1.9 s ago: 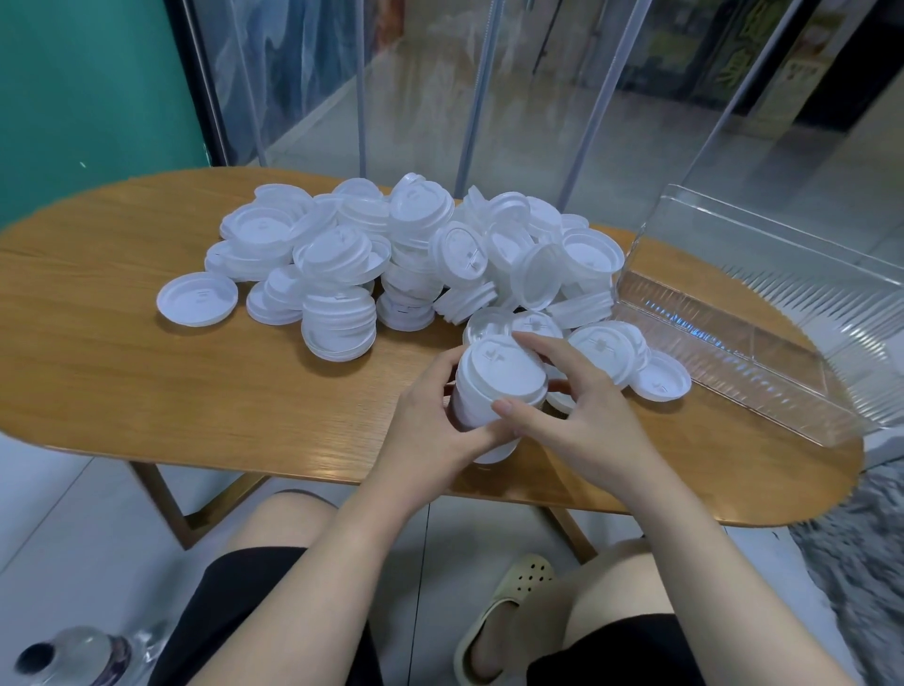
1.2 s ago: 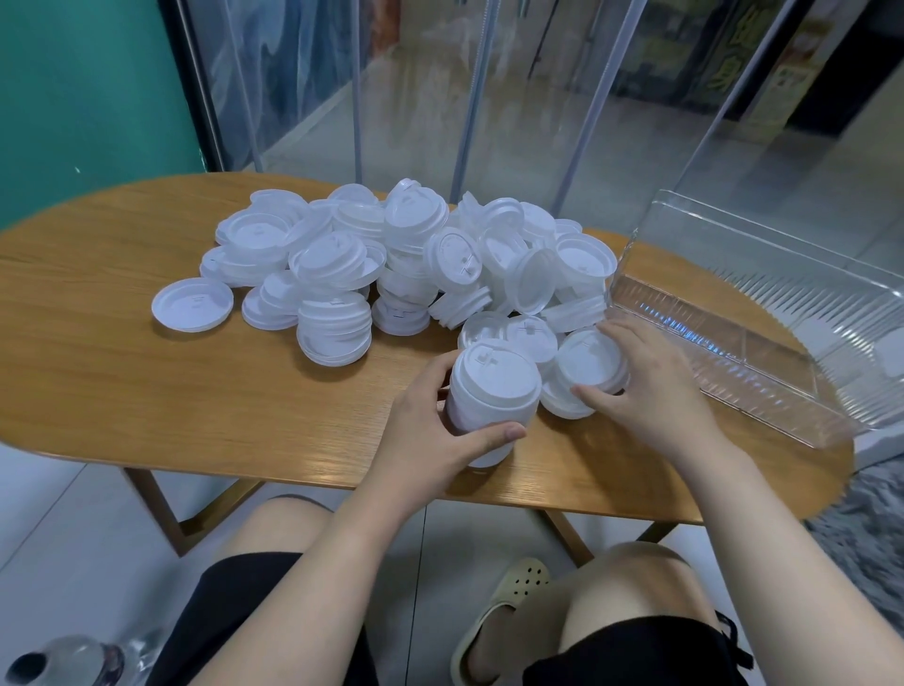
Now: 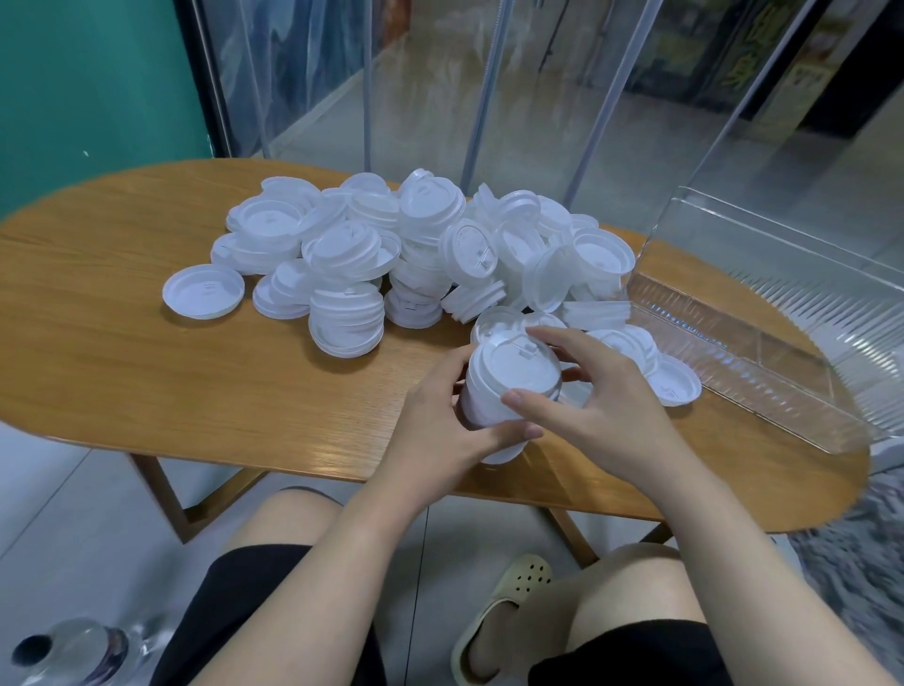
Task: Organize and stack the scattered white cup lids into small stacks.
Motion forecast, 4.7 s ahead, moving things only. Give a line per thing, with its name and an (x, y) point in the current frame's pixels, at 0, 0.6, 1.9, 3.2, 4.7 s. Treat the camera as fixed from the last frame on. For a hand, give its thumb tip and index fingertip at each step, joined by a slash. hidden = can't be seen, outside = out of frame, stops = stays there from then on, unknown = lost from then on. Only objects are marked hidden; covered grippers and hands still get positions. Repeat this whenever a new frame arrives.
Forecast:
white cup lid: (614, 351) (605, 361) (521, 361) (521, 363) (511, 361)
white cup lid: hidden hidden (617, 348) (605, 326) (574, 327)
right hand: (514, 397)/(521, 323) (605, 385)/(622, 337) (508, 392)/(529, 328) (606, 351)/(606, 356) (555, 358)/(579, 306)

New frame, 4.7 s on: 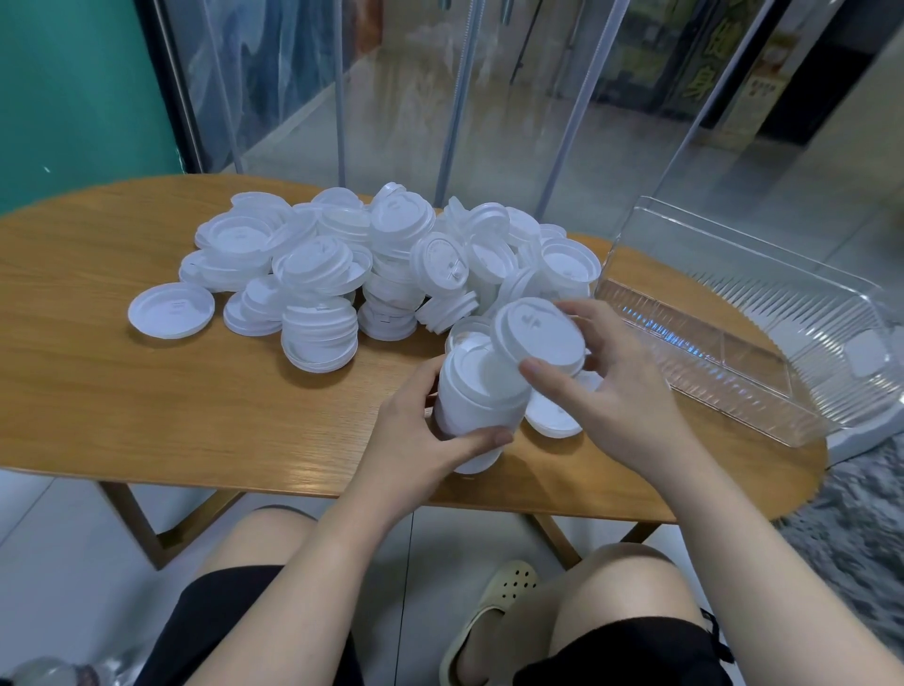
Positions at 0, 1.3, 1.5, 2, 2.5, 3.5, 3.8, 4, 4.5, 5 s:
white cup lid: (538, 337) (494, 369) (493, 367) (490, 368) (492, 368) (488, 366) hidden hidden hidden hidden
white cup lid: hidden (569, 325) (568, 327) (556, 342) (566, 344) (546, 317) (505, 355) (497, 363) stops
right hand: (522, 367)/(544, 316) (553, 348)/(570, 316) (572, 360)/(574, 338) (558, 353)/(569, 351) (591, 332)/(580, 317) (537, 345)/(558, 293) (511, 386)/(516, 328) (500, 396)/(506, 337) (488, 394)/(501, 336) (547, 322)/(548, 312)

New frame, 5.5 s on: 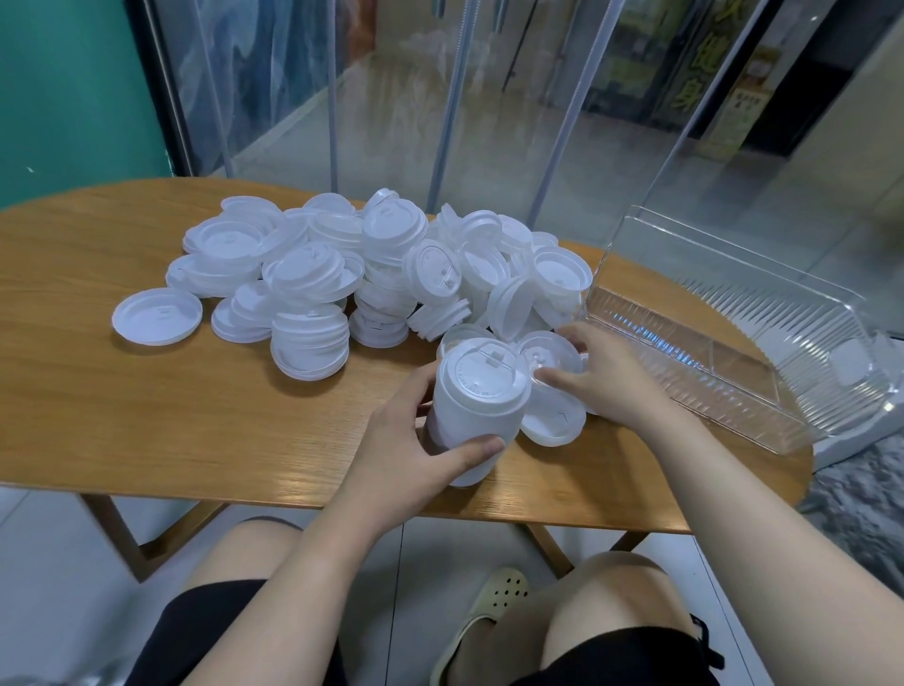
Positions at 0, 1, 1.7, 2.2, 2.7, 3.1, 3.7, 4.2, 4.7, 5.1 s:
white cup lid: (548, 358) (552, 394) (557, 420) (560, 403) (524, 348) (487, 369) stops
white cup lid: hidden hidden hidden hidden (548, 423) (548, 423) (548, 423) (551, 388) (575, 403) (574, 405)
right hand: (536, 372)/(549, 341) (585, 390)/(571, 372) (557, 451)/(555, 409) (551, 428)/(559, 386) (521, 387)/(533, 312) (482, 409)/(494, 335) (522, 378)/(519, 331) (554, 402)/(549, 409) (586, 400)/(571, 367) (571, 411)/(566, 364)

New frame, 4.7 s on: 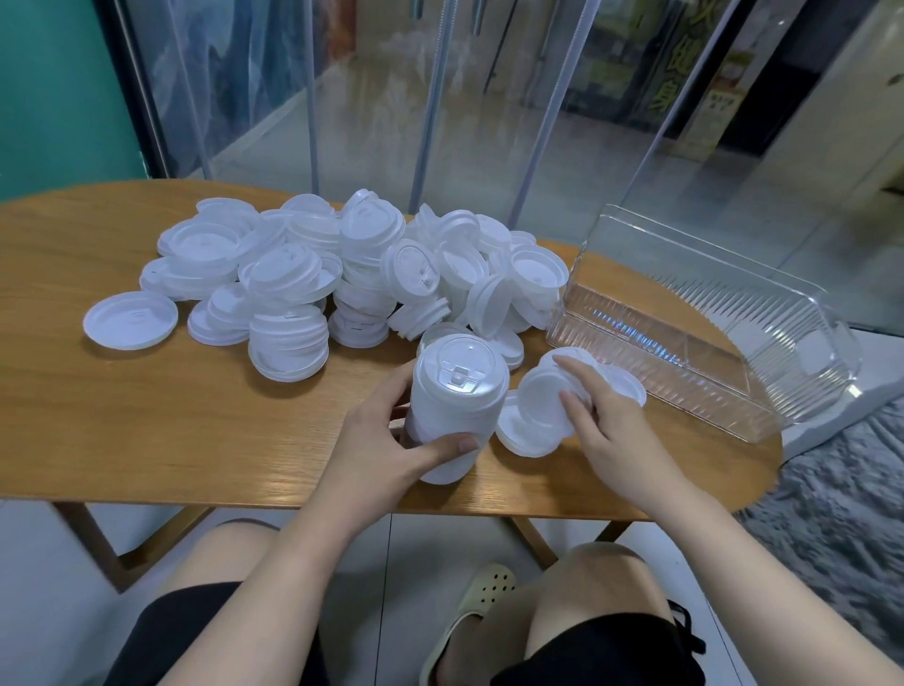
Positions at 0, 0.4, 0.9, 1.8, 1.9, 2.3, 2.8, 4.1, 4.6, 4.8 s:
white cup lid: (552, 397) (551, 399) (550, 390) (466, 367) stops
white cup lid: (527, 429) (527, 429) (527, 429) (527, 429) (527, 429) (527, 429) (540, 414) (543, 408) (536, 421) (530, 429)
right hand: (563, 395)/(548, 362) (548, 405)/(543, 360) (530, 420)/(558, 366) (456, 391)/(471, 339) (456, 396)/(469, 339) (512, 413)/(505, 380) (533, 430)/(539, 433) (546, 423)/(565, 437) (552, 409)/(546, 383) (548, 413)/(540, 387)

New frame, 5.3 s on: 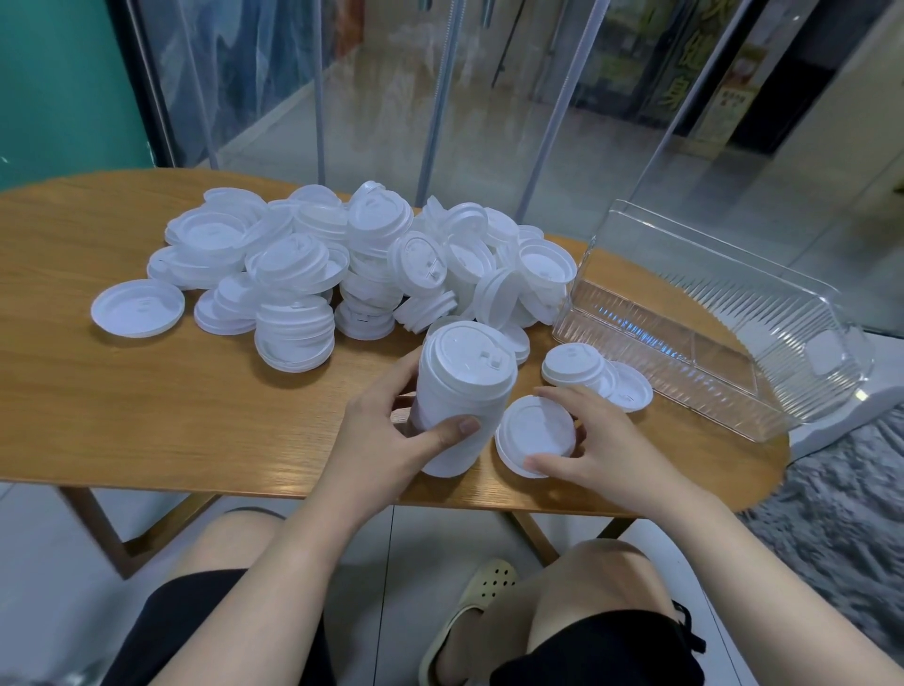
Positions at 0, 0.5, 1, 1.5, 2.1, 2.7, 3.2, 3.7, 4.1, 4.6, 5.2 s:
white cup lid: (538, 431) (554, 356) (529, 318) (485, 343) (473, 355) (472, 356) (473, 356) (472, 357) (471, 356) (447, 359) hidden
white cup lid: (520, 455) (520, 455) (520, 455) (520, 455) (520, 455) (531, 426) (547, 403) (541, 425) (550, 385) (496, 328) (456, 353)
right hand: (524, 460)/(531, 386) (536, 380)/(562, 337) (517, 328)/(537, 288) (476, 365)/(492, 302) (466, 380)/(472, 318) (539, 463)/(531, 420) (549, 412)/(543, 404) (534, 432)/(544, 393) (535, 404)/(558, 366) (505, 353)/(515, 295) (471, 385)/(480, 321)

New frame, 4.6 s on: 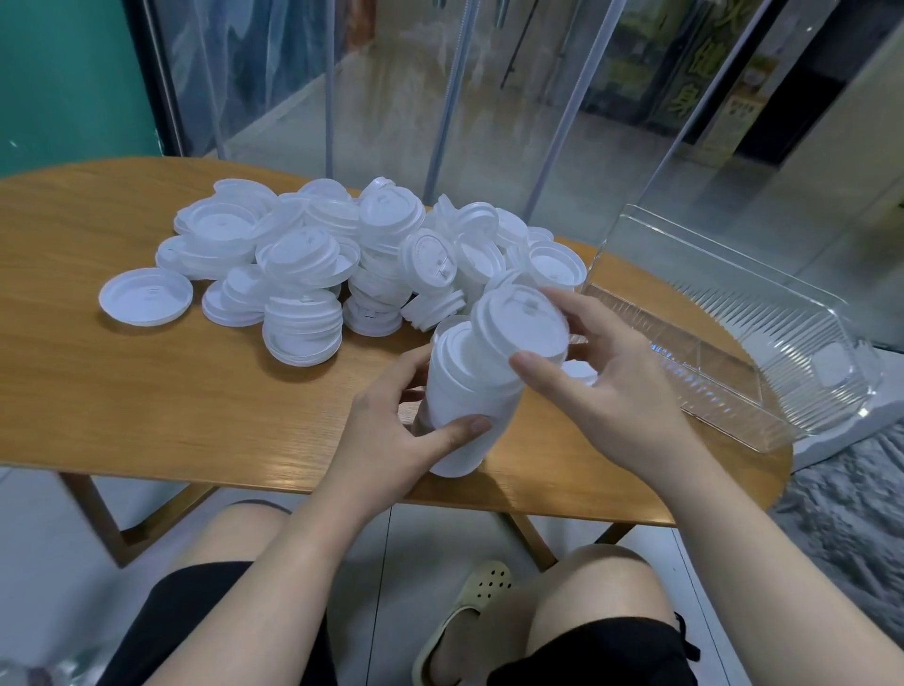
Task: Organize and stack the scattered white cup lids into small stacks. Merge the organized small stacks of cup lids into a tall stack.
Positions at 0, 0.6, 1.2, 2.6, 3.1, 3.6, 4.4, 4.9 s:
tall stack of white cup lids: (469, 399) (469, 396) (473, 394) (471, 395) (473, 392) (417, 391) (65, 335) (61, 331)
white cup lid: (520, 328) (483, 352) (485, 351) hidden hidden hidden hidden hidden
white cup lid: (579, 372) (579, 372) (581, 371) (492, 341) (490, 346) (420, 338) (19, 257) (18, 262)
left hand: (489, 426)/(458, 344) (489, 421)/(464, 342) (492, 424)/(462, 343) (486, 415)/(453, 331) (433, 402)/(427, 348) (383, 391)/(402, 373) (4, 339)/(68, 329) (163, 477)/(144, 448)
right hand: (518, 354)/(529, 296) (483, 385)/(491, 320) (567, 382)/(570, 361) (482, 379)/(495, 313) (533, 361)/(520, 351) (457, 364)/(429, 381) (78, 296)/(116, 339) (403, 366)/(400, 373)

